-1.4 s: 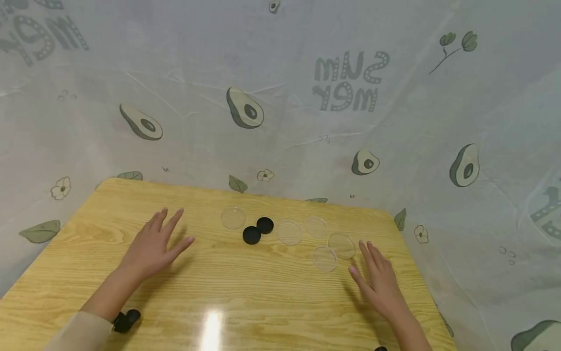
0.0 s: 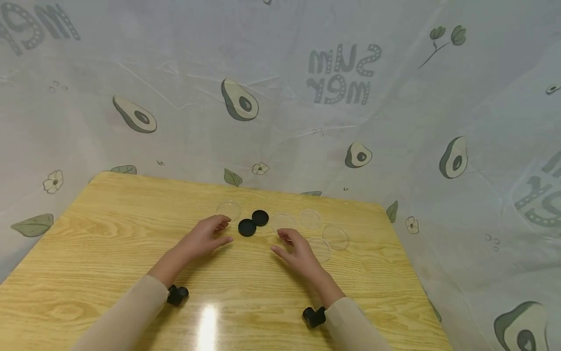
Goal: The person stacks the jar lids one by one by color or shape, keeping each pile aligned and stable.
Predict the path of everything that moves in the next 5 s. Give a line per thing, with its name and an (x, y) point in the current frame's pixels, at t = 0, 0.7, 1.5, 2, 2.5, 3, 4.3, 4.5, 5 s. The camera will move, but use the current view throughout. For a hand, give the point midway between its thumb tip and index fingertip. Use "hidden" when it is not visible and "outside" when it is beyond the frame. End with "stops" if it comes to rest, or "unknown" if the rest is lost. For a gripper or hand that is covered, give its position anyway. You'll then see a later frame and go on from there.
black jar lid: (247, 227) (247, 227) (248, 228) (248, 229) (241, 233) (221, 240) (205, 253) stops
left hand: (237, 229) (248, 227) (251, 228) (252, 231) (244, 236) (226, 243) (211, 257) stops
right hand: (280, 240) (261, 231) (258, 230) (257, 231) (249, 235) (231, 242) (215, 255) (215, 255) (226, 242)

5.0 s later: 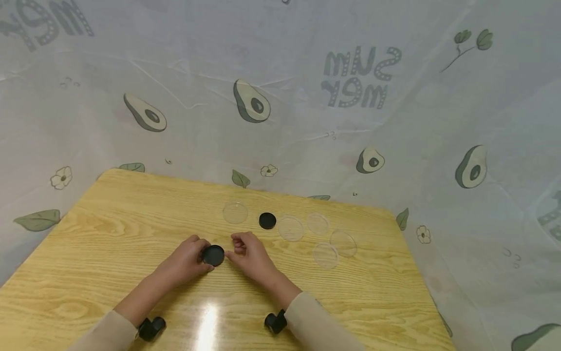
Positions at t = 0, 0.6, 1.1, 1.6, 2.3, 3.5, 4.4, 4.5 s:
black jar lid: (267, 220) (267, 220) (268, 219) (268, 219) (256, 221) (213, 252) stops
right hand: (234, 245) (271, 218) (275, 215) (273, 218) (260, 220) (219, 251) stops

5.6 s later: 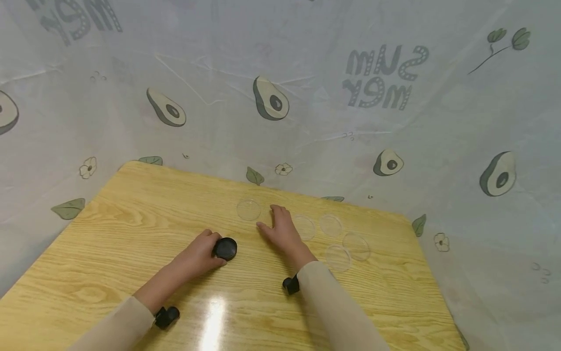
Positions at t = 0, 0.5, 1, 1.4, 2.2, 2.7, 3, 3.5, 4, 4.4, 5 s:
clear plastic lid: (249, 211) (249, 211) (249, 211) (249, 209) (254, 210) (268, 221) (277, 234) (282, 254) (279, 260) stops
right hand: (269, 214) (263, 210) (257, 209) (257, 208) (261, 209) (274, 218) (285, 232) (289, 251) (286, 258) stops

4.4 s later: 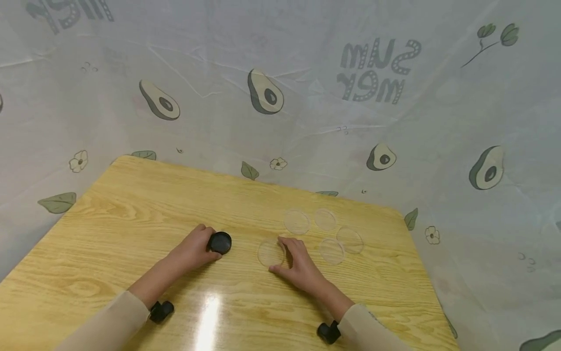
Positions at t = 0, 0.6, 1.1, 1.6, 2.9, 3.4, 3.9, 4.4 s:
right hand: (279, 252) (280, 252) (281, 253) (299, 247) (343, 255) (340, 252) (340, 252) (333, 252)

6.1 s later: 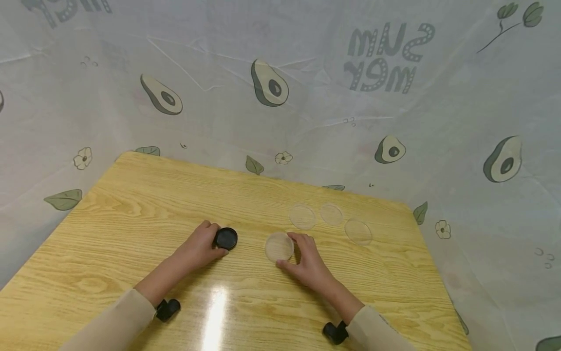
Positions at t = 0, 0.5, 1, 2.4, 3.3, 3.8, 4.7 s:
clear plastic lid: (332, 214) (332, 214) (332, 214) (332, 214) (332, 214) (332, 213) (323, 221)
right hand: (287, 248) (287, 248) (288, 248) (338, 217) (340, 213) (339, 213) (331, 219)

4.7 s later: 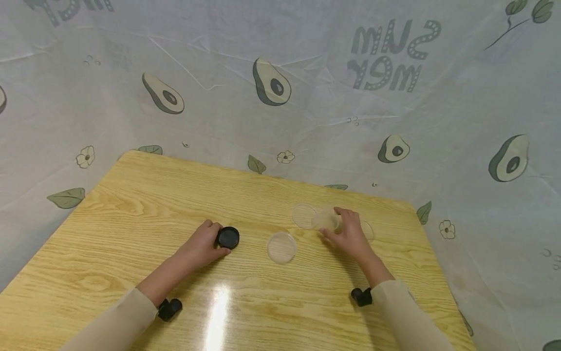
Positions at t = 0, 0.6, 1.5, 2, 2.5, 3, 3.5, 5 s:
clear plastic lid: (325, 220) (309, 231) (286, 244) stops
right hand: (333, 219) (316, 229) (293, 245) (291, 245) (290, 246) (290, 246) (290, 246) (360, 224)

